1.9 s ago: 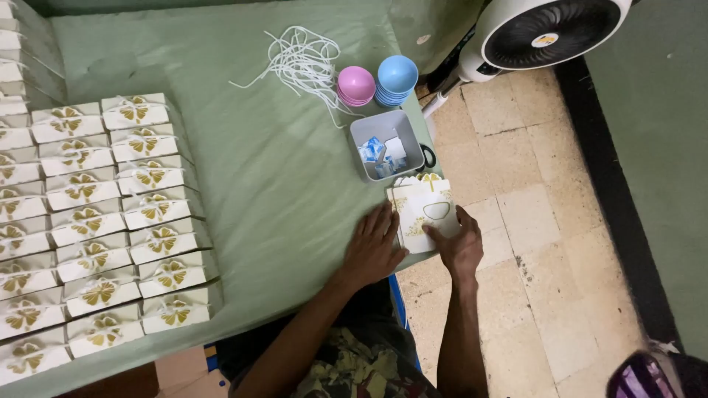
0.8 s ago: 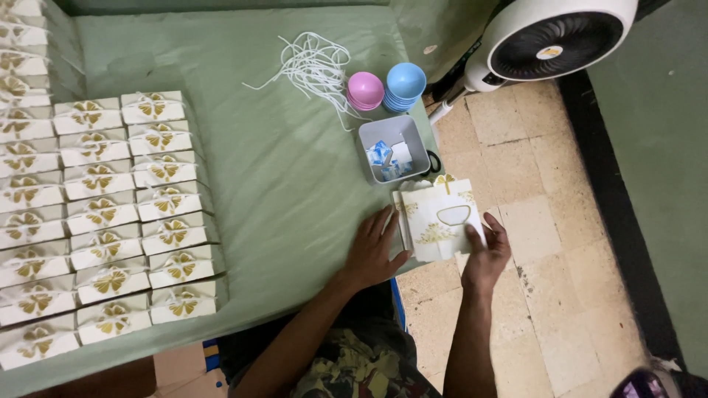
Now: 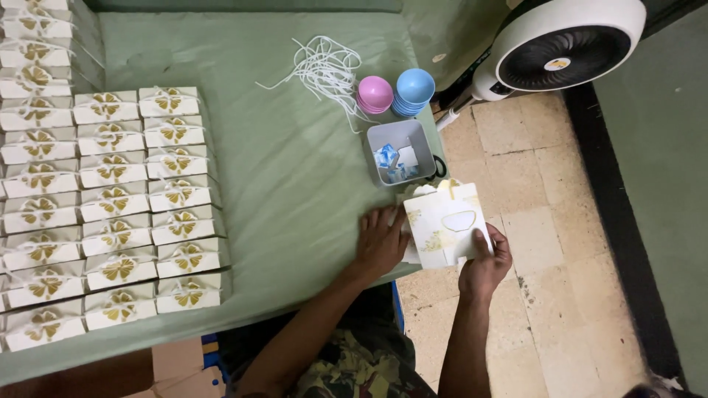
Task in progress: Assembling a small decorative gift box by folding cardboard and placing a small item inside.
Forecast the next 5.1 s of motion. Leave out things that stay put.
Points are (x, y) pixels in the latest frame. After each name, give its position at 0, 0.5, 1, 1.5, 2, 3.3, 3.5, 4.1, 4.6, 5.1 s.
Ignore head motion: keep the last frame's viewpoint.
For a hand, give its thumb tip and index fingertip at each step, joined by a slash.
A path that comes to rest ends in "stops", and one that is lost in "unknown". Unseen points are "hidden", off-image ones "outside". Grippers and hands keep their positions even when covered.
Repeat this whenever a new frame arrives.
white and gold cardboard gift box: (447, 224) (417, 224) (338, 224) (335, 220) (314, 218) (328, 221) (330, 242) (322, 238) (325, 225) (330, 214)
left hand: (408, 234)/(405, 206) (381, 227)/(380, 215) (323, 225)/(312, 207) (313, 218)/(308, 201) (310, 214)/(295, 198) (318, 269)/(270, 215) (343, 279)/(300, 209) (333, 266)/(289, 210) (330, 256)/(287, 199) (318, 237)/(291, 196)
right hand: (479, 228)/(486, 225) (448, 224)/(455, 216) (398, 240)/(393, 230) (367, 235)/(373, 216) (324, 238)/(337, 207) (357, 220)/(351, 195) (348, 229)/(332, 212) (333, 208)/(310, 203) (331, 211)/(315, 207) (343, 202)/(330, 199)

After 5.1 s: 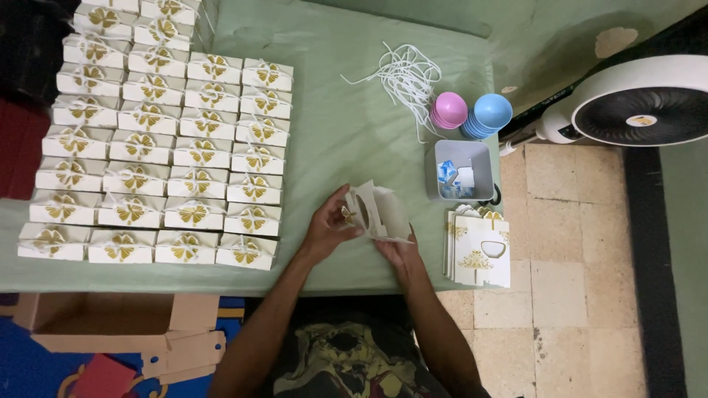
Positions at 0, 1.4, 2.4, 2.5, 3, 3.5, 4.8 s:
left hand: (364, 232)/(347, 187) (348, 218)/(352, 203) (347, 219)/(349, 188) (347, 219)/(353, 187) (373, 204)/(367, 174) (371, 208)/(363, 174) (371, 209)/(381, 209)
right hand: (391, 205)/(380, 200) (379, 211)/(375, 201) (356, 234)/(378, 189) (355, 233)/(379, 188) (356, 230)/(382, 188) (358, 225)/(386, 187) (362, 228)/(386, 179)

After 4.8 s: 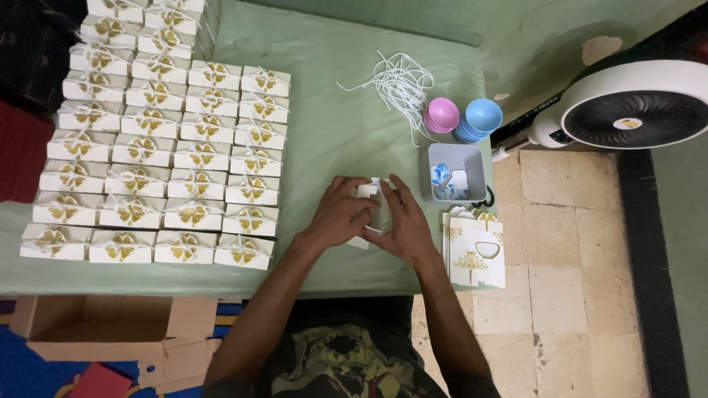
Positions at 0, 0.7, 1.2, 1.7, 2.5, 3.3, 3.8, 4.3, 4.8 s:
left hand: (368, 209)/(378, 209) (370, 206)/(379, 202) (362, 209)/(366, 182) (365, 211)/(374, 192) (363, 212)/(373, 196) (363, 211)/(375, 211) stops
right hand: (359, 227)/(382, 179) (368, 235)/(369, 231) (370, 225)/(373, 210) (389, 213)/(387, 197) (383, 213)/(377, 204) (372, 219)/(376, 215) stops

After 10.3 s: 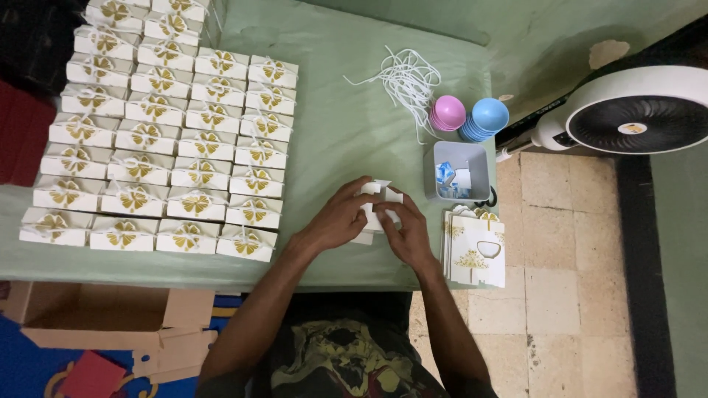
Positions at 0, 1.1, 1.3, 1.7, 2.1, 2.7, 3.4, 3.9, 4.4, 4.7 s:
right hand: (380, 211)/(374, 204) (379, 200)/(394, 177) (387, 196)/(383, 175) (382, 185)/(382, 185) (380, 191)/(383, 188) (377, 192)/(381, 188) (377, 194)/(382, 188) (378, 194)/(381, 188) (381, 194)/(380, 188) (383, 194)/(387, 188)

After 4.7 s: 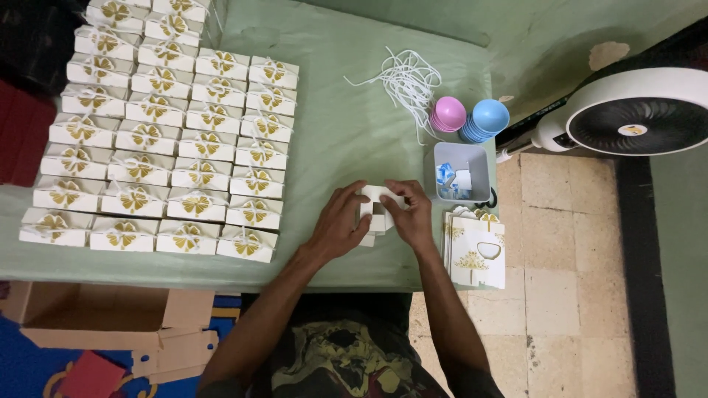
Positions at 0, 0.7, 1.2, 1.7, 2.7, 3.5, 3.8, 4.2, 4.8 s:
left hand: (368, 213)/(368, 202) (367, 212)/(368, 202) (374, 227)/(372, 199) (374, 229)/(372, 199) (375, 228)/(370, 197) (383, 240)/(375, 200) (382, 240)/(370, 198) (381, 241)/(353, 186) (381, 243)/(352, 187)
right hand: (383, 196)/(386, 189) (377, 196)/(383, 184) (394, 204)/(391, 183) (386, 216)/(382, 201) (389, 216)/(383, 200) (385, 223)/(374, 216) stops

